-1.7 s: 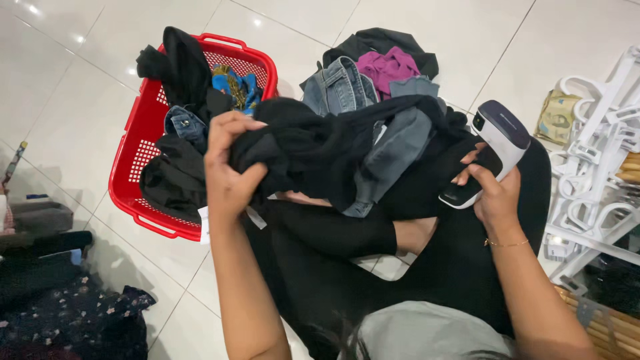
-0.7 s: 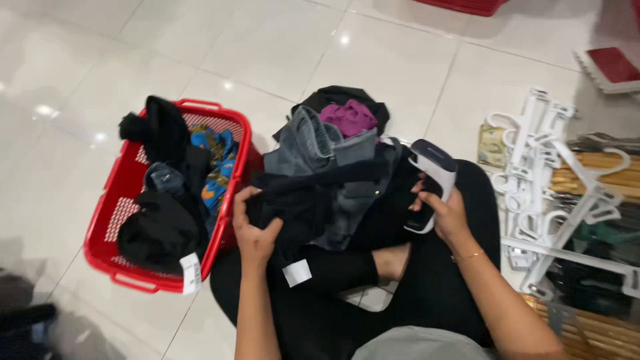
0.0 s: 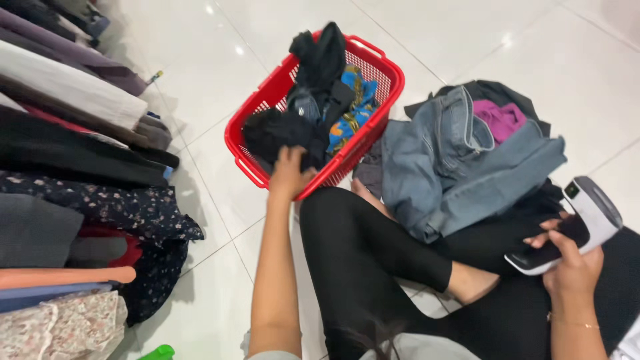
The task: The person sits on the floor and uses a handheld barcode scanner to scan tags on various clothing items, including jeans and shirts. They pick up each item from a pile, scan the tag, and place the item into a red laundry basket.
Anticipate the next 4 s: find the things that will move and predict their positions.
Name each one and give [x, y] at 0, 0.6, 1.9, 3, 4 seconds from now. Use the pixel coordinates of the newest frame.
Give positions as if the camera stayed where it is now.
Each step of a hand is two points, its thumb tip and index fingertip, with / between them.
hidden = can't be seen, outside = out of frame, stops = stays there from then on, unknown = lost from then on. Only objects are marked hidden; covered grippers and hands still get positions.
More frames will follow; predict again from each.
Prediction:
handheld barcode scanner: [582, 222] [581, 220] [569, 219] [494, 156] [501, 222]
black garment with tag: [280, 138] [290, 140] [295, 138] stops
light blue jeans: [460, 170] [460, 170] [428, 186] [441, 190] [419, 181]
left hand: [310, 160]/[300, 146] [312, 158]/[288, 116] [393, 192]/[378, 193] [483, 242]/[473, 233] [466, 185]/[462, 175]
right hand: [551, 234]/[564, 218] [551, 232]/[563, 215] [540, 232]/[547, 213] [474, 178]/[497, 163] [489, 249]/[509, 230]

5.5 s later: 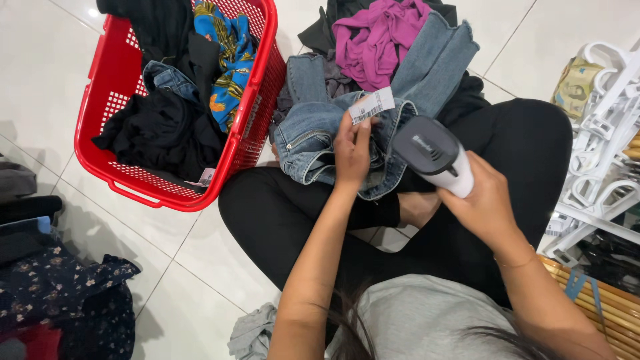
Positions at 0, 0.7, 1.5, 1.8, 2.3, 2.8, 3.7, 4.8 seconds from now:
handheld barcode scanner: [435, 158] [502, 129] [466, 132] [468, 134] [454, 130] [453, 138] [458, 137] [453, 137]
light blue jeans: [335, 135] [337, 117] [303, 112] [250, 98] [183, 84] [166, 96] [182, 83] [182, 83]
magenta top: [378, 40] [378, 40] [378, 40] [378, 40] [378, 40] [378, 40] [385, 36] [336, 99]
left hand: [368, 120]/[364, 102] [374, 132]/[372, 98] [305, 123]/[304, 120] [192, 117]/[193, 108] [162, 121]/[172, 124] [248, 58]/[212, 20] [390, 90]/[375, 77] [335, 90]/[304, 75]
right hand: [440, 186]/[449, 158] [481, 153]/[490, 148] [450, 155]/[456, 151] [448, 153]/[452, 151] [438, 152]/[441, 149] [437, 160]/[442, 156] [438, 156]/[444, 140] [434, 154]/[438, 138]

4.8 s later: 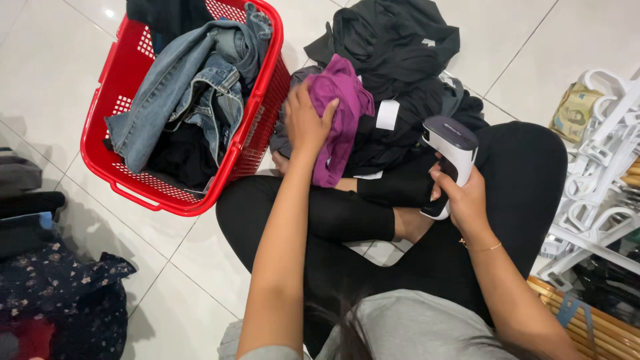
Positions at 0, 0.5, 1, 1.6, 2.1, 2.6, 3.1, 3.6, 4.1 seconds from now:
handheld barcode scanner: [450, 155] [450, 157] [450, 157] [443, 161] [393, 181] [395, 182] [397, 182] [399, 181] [433, 159]
magenta top: [338, 112] [345, 134] [352, 152] [353, 151] [351, 157] [352, 158] [353, 158] [354, 156] [355, 149]
left hand: [338, 103]/[308, 88] [357, 172]/[363, 154] [326, 107]/[322, 117] [330, 104]/[328, 110] [337, 146]/[337, 154] [337, 148]/[336, 156] [337, 146]/[337, 156] [336, 146]/[336, 154] [357, 151]/[327, 132]
right hand: [432, 171]/[436, 155] [431, 171]/[435, 157] [432, 172]/[436, 157] [426, 179]/[430, 172] [396, 207]/[404, 183] [398, 206]/[405, 185] [403, 208]/[409, 188] [407, 207]/[414, 186] [428, 185]/[435, 172]

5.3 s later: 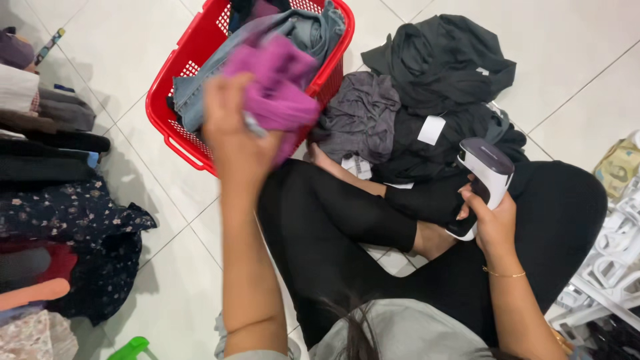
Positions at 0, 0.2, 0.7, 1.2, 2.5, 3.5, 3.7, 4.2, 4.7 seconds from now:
handheld barcode scanner: [485, 178] [483, 179] [480, 176] [494, 178] [405, 176] [417, 181] [432, 183] [499, 177] [497, 178]
magenta top: [272, 85] [196, 71] [232, 104] [232, 114] stops
black top with tag: [435, 138] [435, 138] [435, 138] [461, 127] [434, 107] [429, 116] [429, 116] [430, 119] [318, 134]
left hand: [284, 111]/[261, 81] [232, 101]/[188, 69] [266, 139]/[254, 111] [450, 136]/[444, 113] [367, 142]/[373, 109] [356, 147]/[376, 103] [343, 133]/[354, 103] [414, 144]/[393, 109] [309, 145]/[313, 119]
right hand: [462, 193]/[470, 176] [462, 192]/[469, 177] [460, 193]/[468, 178] [472, 190]/[479, 175] [408, 202]/[416, 174] [421, 207]/[430, 183] [434, 211]/[446, 185] [477, 188]/[483, 171] [476, 187]/[482, 170]

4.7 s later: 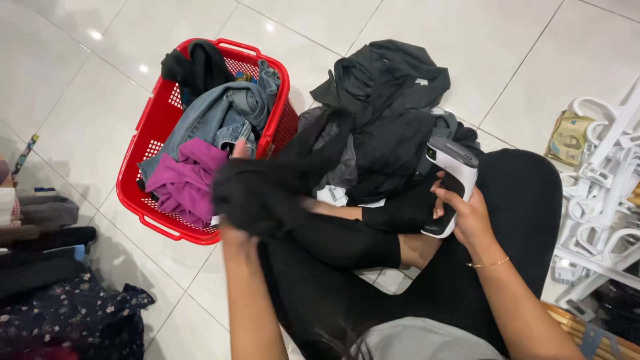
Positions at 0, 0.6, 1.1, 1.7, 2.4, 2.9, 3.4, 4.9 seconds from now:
handheld barcode scanner: [453, 178] [450, 178] [449, 179] [444, 175] [447, 181] [461, 179] [464, 178] [437, 189]
black top with tag: [275, 180] [315, 172] [323, 142] [108, 146] [178, 145] [172, 155] stops
purplish gray garment: [338, 160] [338, 160] [338, 160] [338, 160] [338, 160] [338, 160] [325, 145] [349, 133]
left hand: [275, 188]/[274, 164] [337, 163]/[307, 132] [314, 148]/[305, 135] [63, 150]/[4, 149] [197, 141]/[175, 125] [299, 136]/[286, 116] [317, 162]/[312, 150] [339, 131]/[337, 133]
right hand: [436, 190]/[439, 173] [434, 192]/[435, 176] [432, 194]/[434, 176] [430, 193]/[431, 176] [432, 195]/[434, 179] [445, 189]/[442, 175] [450, 189]/[450, 180] [426, 204]/[427, 186]

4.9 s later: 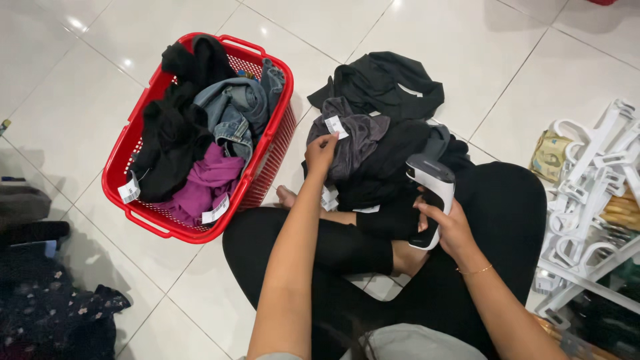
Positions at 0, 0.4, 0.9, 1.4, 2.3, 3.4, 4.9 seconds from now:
handheld barcode scanner: [431, 192] [408, 194] [378, 187] [378, 188] [378, 196] [374, 199] [387, 193]
purplish gray garment: [348, 135] [345, 136] [341, 132] [342, 132] [345, 131] [326, 149] [174, 131]
left hand: [337, 134]/[334, 136] [339, 151]/[338, 151] [339, 163]/[339, 163] [339, 162]/[339, 162] [332, 163]/[333, 162] [323, 143]/[306, 131] [271, 133]/[245, 114]
right hand: [420, 206]/[421, 188] [397, 215]/[403, 208] [374, 209]/[382, 195] [375, 210]/[384, 199] [380, 221]/[388, 199] [378, 222]/[381, 212] [381, 209]/[385, 206]

